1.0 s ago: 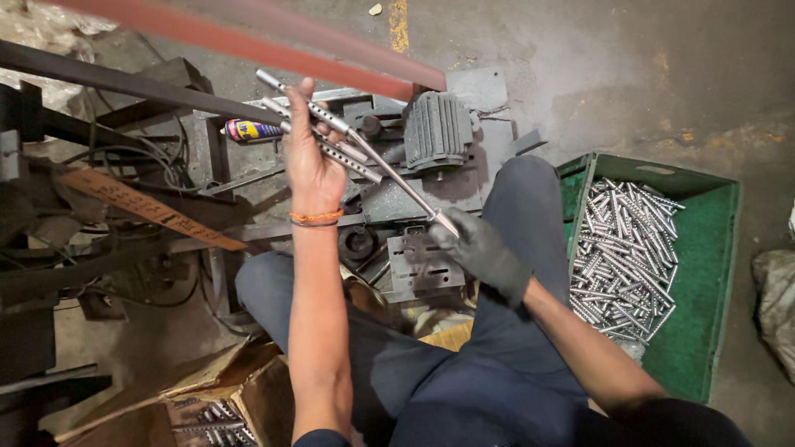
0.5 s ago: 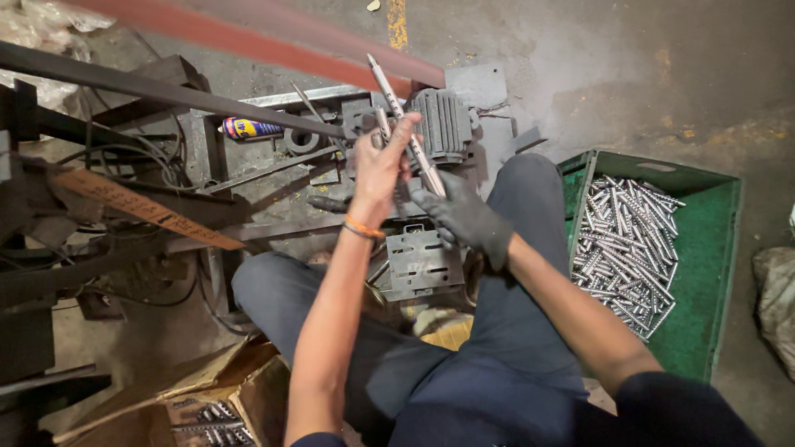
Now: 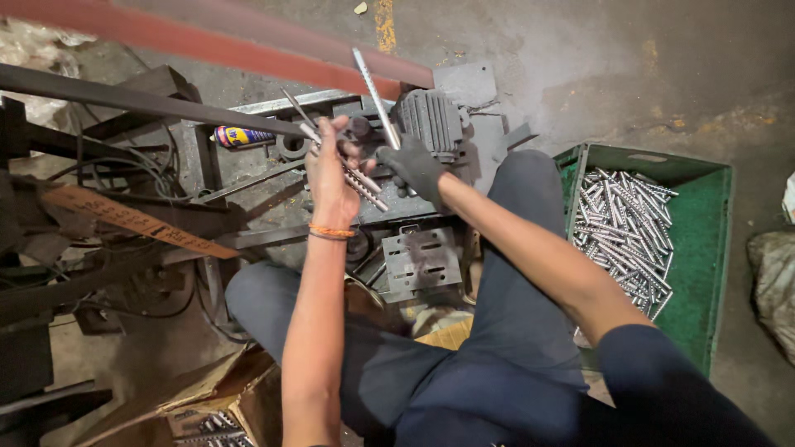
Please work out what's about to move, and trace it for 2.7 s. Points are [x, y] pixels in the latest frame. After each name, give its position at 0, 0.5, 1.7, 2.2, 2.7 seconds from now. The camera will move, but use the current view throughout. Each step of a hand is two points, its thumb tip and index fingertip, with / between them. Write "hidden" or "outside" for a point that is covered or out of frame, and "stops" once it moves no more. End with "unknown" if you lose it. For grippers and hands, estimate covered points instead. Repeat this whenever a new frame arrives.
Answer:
bunch of perforated metal tubes: [345, 166] [368, 176] [404, 190] [403, 190] [400, 184]
left hand: [321, 120]/[347, 123] [375, 136]/[381, 147] [383, 141]/[399, 137] [380, 140]/[398, 135] [375, 132]/[391, 128]

